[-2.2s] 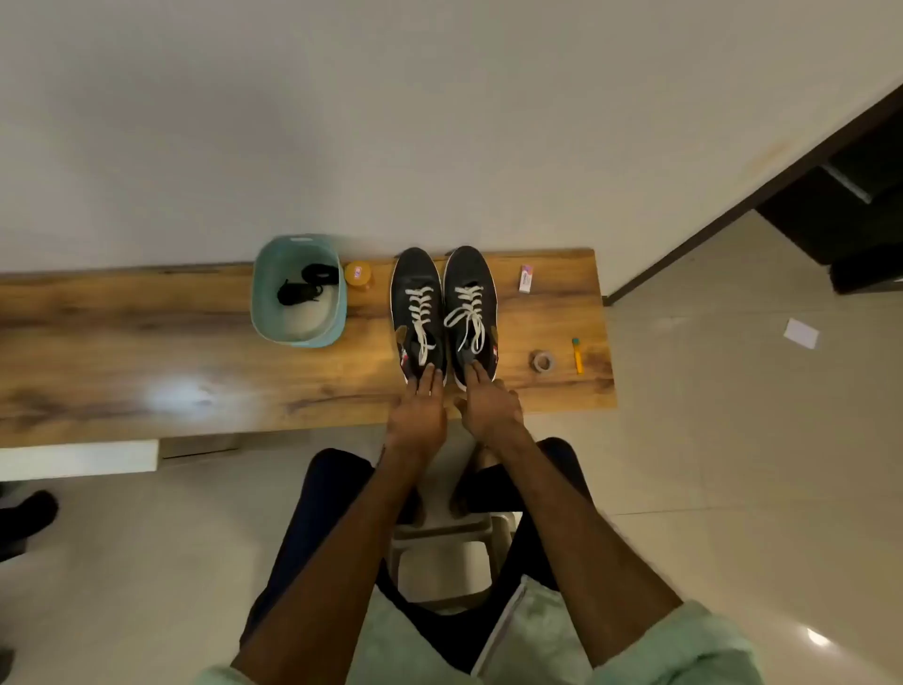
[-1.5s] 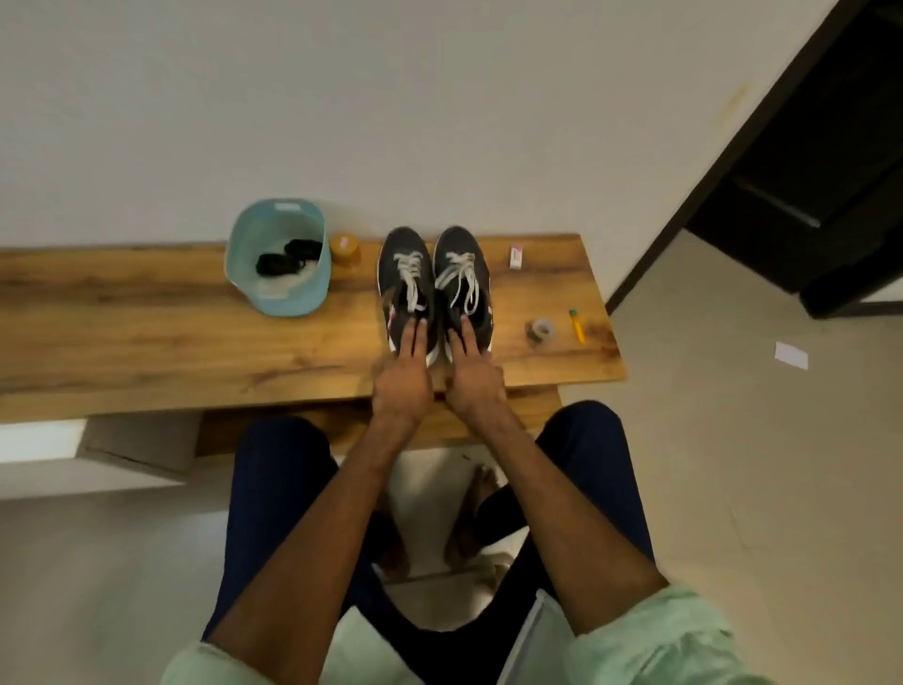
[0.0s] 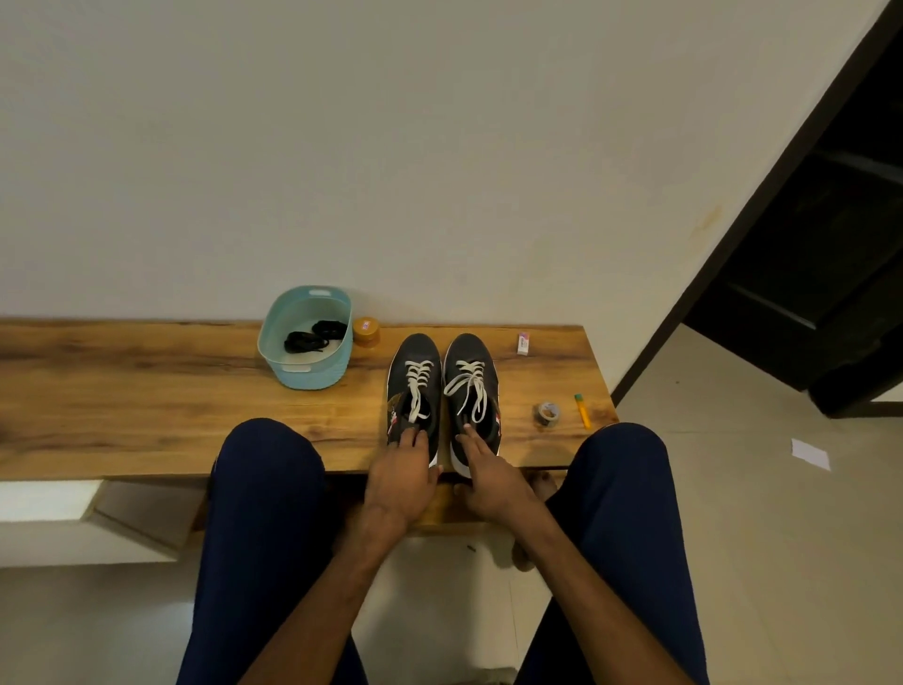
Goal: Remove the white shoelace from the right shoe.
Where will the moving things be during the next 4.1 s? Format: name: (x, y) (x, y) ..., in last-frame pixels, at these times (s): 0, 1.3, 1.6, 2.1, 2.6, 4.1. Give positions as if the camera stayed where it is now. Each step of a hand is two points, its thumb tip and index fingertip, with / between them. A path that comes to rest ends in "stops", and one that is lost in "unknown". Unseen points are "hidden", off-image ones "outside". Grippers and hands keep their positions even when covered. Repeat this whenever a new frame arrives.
black sneaker with white sole: (415, 395) (434, 331) stops
left hand: (441, 460)/(426, 424) (458, 398)/(451, 398) (439, 378)/(444, 383) (346, 319)/(362, 315) (456, 390)/(459, 383) (467, 404)/(465, 385)
right hand: (457, 485)/(457, 431) (467, 397)/(476, 385) (482, 387)/(481, 384) (488, 390)/(487, 387) (495, 381)/(503, 360) (469, 393)/(471, 395)

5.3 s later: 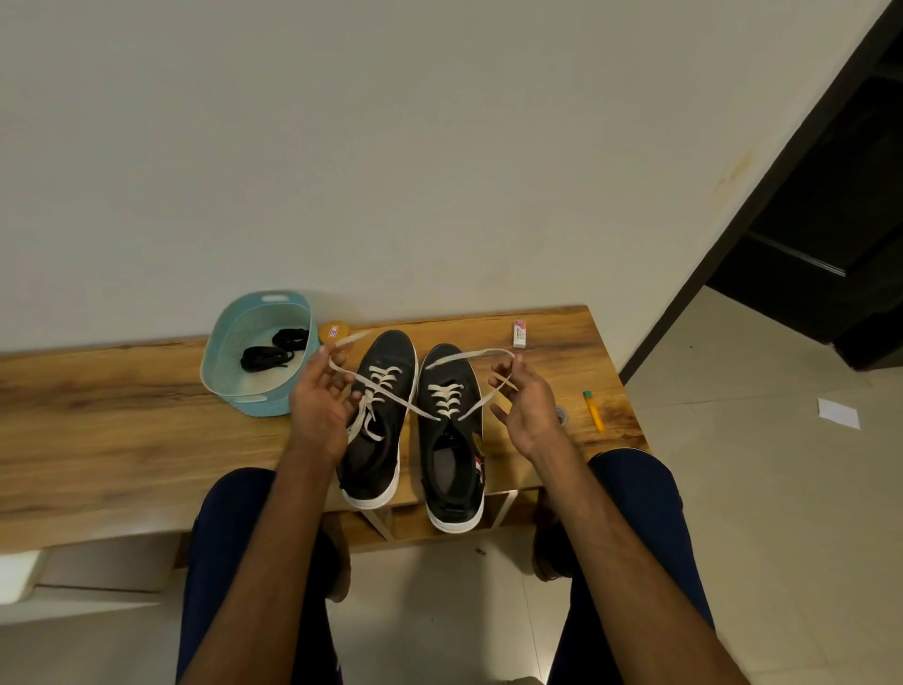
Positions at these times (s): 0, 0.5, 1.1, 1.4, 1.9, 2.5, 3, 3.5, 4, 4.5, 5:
left hand: (334, 353)/(344, 349) (395, 404)/(375, 373) (428, 416)/(425, 389) (443, 419)/(438, 397) (417, 403)/(413, 379) (387, 377)/(377, 370) (386, 378)/(388, 378) (449, 444)/(449, 403) stops
right hand: (512, 358)/(495, 368) (473, 403)/(501, 396) (468, 445)/(482, 413) (458, 437)/(475, 424) (464, 436)/(478, 423) (465, 434)/(477, 424) (466, 434)/(478, 423) (456, 420)/(452, 396) (458, 398)/(451, 408) (451, 414)/(457, 407) (459, 410)/(460, 400)

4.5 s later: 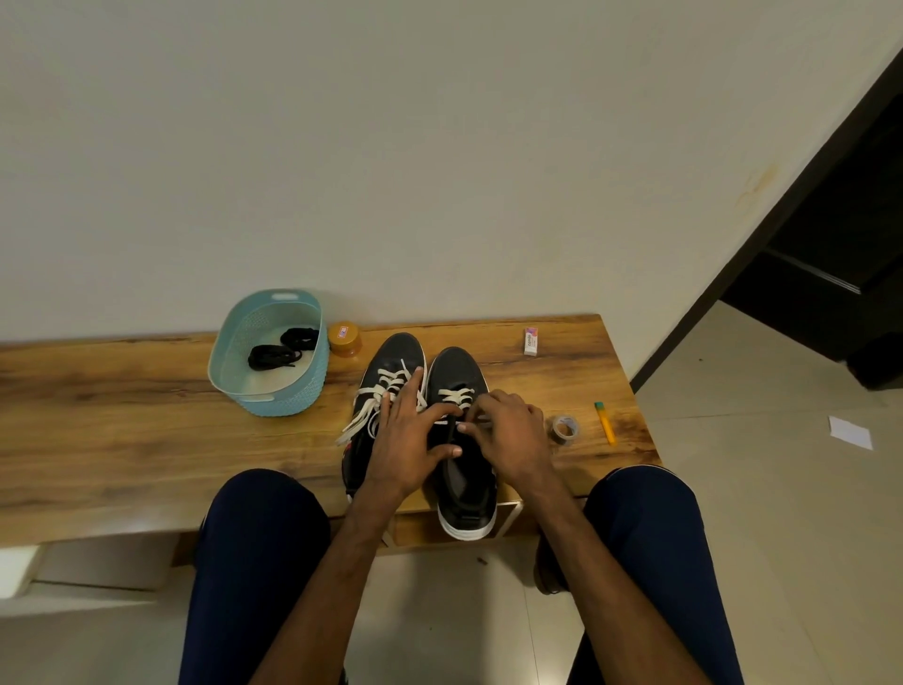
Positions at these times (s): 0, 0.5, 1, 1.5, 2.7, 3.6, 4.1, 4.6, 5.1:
left hand: (461, 447)/(458, 403) (461, 447)/(458, 403) (460, 449)/(457, 404) (461, 448)/(458, 401) (436, 398)/(434, 394) (463, 405)/(460, 391) (385, 378)/(393, 369) (447, 400)/(449, 400) (431, 394)/(427, 379)
right hand: (461, 421)/(467, 413) (469, 417)/(470, 406) (491, 406)/(492, 389) (464, 424)/(467, 416) (468, 454)/(486, 434) (466, 444)/(483, 424) (464, 443)/(482, 432) stops

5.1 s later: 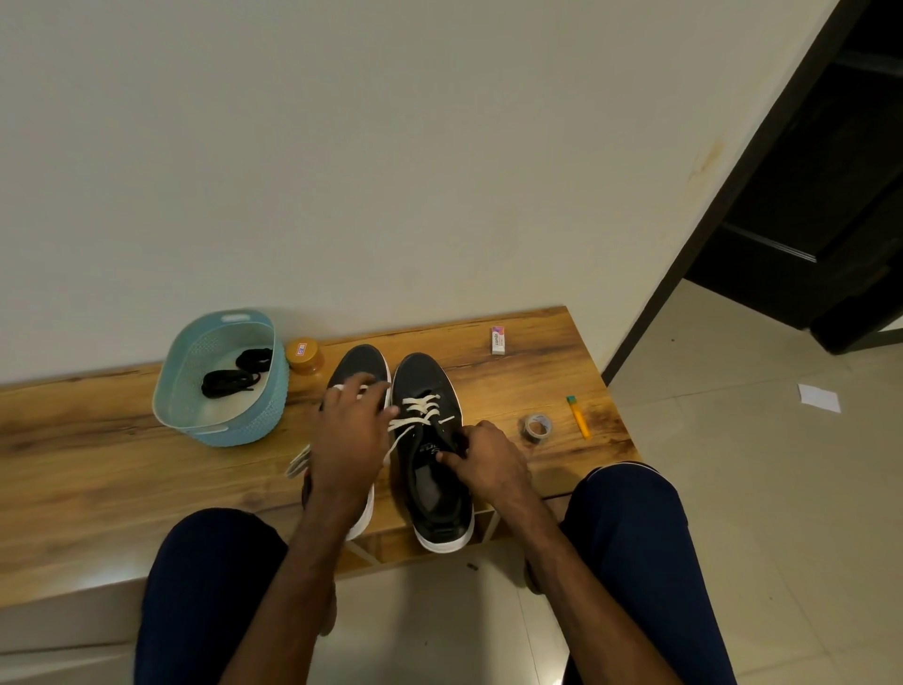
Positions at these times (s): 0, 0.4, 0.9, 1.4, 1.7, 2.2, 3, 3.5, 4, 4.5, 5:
white shoelace: (418, 412) (423, 408) (394, 427) (415, 408) (415, 408) (421, 410) (428, 404) stops
left hand: (392, 408)/(388, 392) (405, 412)/(403, 415) (347, 425)/(336, 430) (422, 471)/(420, 409) (417, 475)/(415, 404) (425, 473)/(418, 406) (431, 468)/(421, 409) (432, 466)/(420, 407) (436, 466)/(419, 406) (432, 464)/(420, 406) (413, 410)/(419, 396)
right hand: (435, 453)/(453, 441) (437, 452)/(454, 442) (429, 434)/(426, 404) (420, 445)/(414, 420) (416, 440)/(415, 429) (436, 406)/(440, 406) (458, 395)/(458, 377) (472, 370)/(455, 380) (460, 399)/(463, 375) (476, 391)/(476, 394) (431, 424)/(447, 399)

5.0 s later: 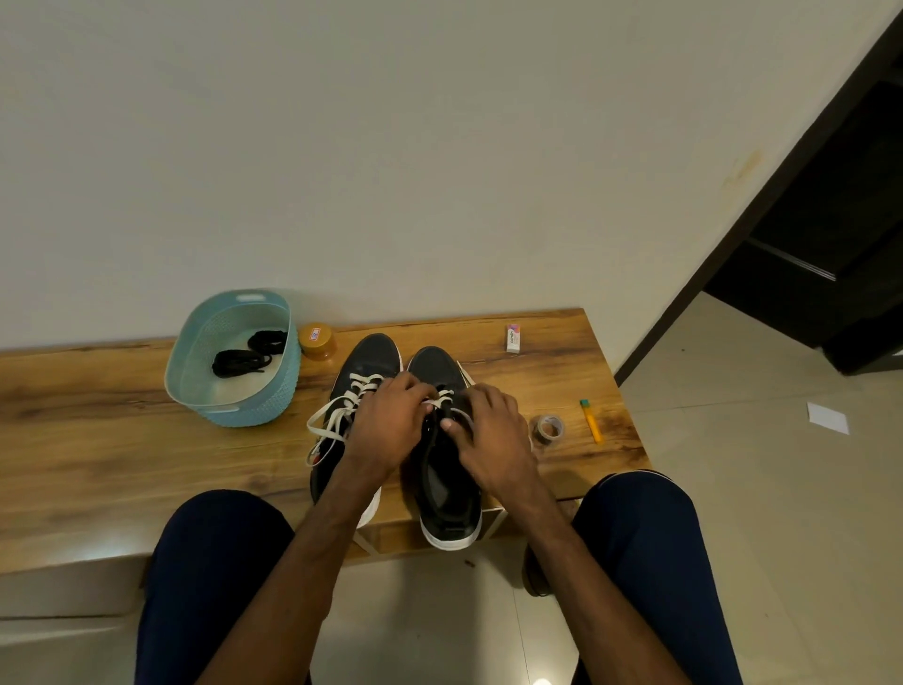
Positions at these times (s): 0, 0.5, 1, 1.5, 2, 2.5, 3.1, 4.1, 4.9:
white shoelace: (442, 398) (446, 397) (445, 397) (445, 398) (434, 398) (427, 398) (441, 400) (417, 397) (424, 393)
left hand: (428, 403)/(434, 389) (438, 406)/(432, 395) (431, 400)/(430, 392) (435, 400)/(437, 392) (416, 393)/(419, 379) (377, 377)/(379, 375) (424, 408)/(421, 403) (419, 437)/(414, 385) (424, 453)/(428, 405)
right hand: (447, 419)/(462, 394) (441, 432)/(458, 407) (447, 429)/(456, 413) (446, 431)/(456, 419) (443, 433)/(457, 422) (442, 433)/(455, 419) (443, 433)/(457, 422) (438, 419)/(435, 393) (424, 422)/(425, 405)

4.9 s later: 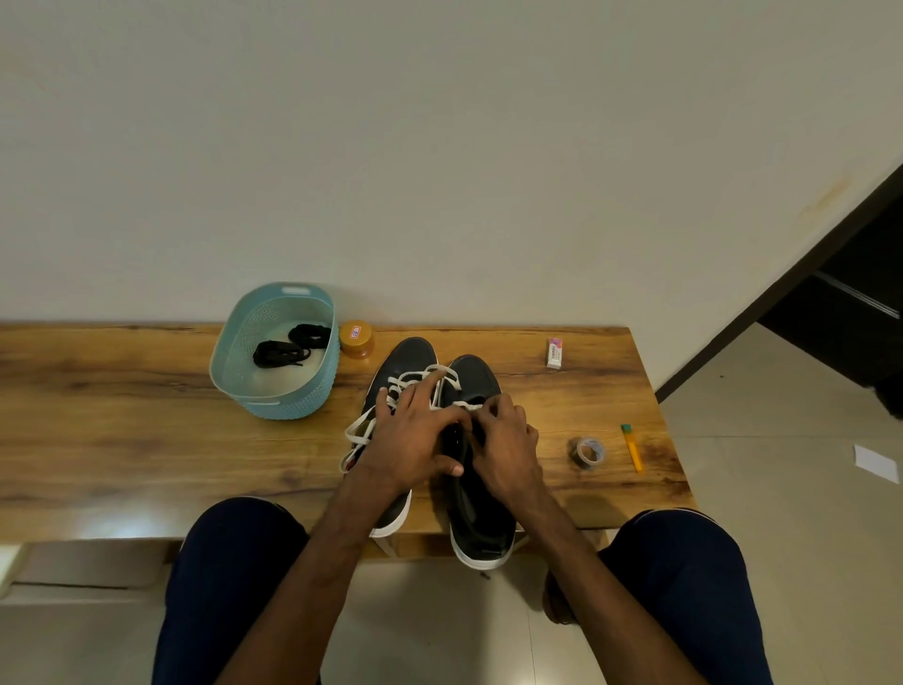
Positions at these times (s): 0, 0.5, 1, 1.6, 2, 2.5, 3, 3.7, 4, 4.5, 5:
white shoelace: (464, 404) (478, 408) (473, 408) (475, 408) (492, 408) (477, 408) (483, 406) (477, 403) (482, 405) (461, 395) (466, 396)
left hand: (462, 467)/(469, 418) (470, 468)/(475, 409) (468, 461)/(469, 405) (472, 463)/(471, 405) (472, 463)/(471, 407) (452, 412)/(461, 376) (470, 397)/(471, 395) (452, 379)/(449, 378) (468, 395)/(471, 372) (405, 359)/(409, 356) (434, 373)/(444, 371)
right hand: (463, 434)/(464, 416) (492, 401)/(500, 425) (477, 418)/(479, 426) (481, 433)/(470, 414) (583, 370)/(586, 363) (541, 378)/(540, 371) (473, 439)/(495, 422) stops

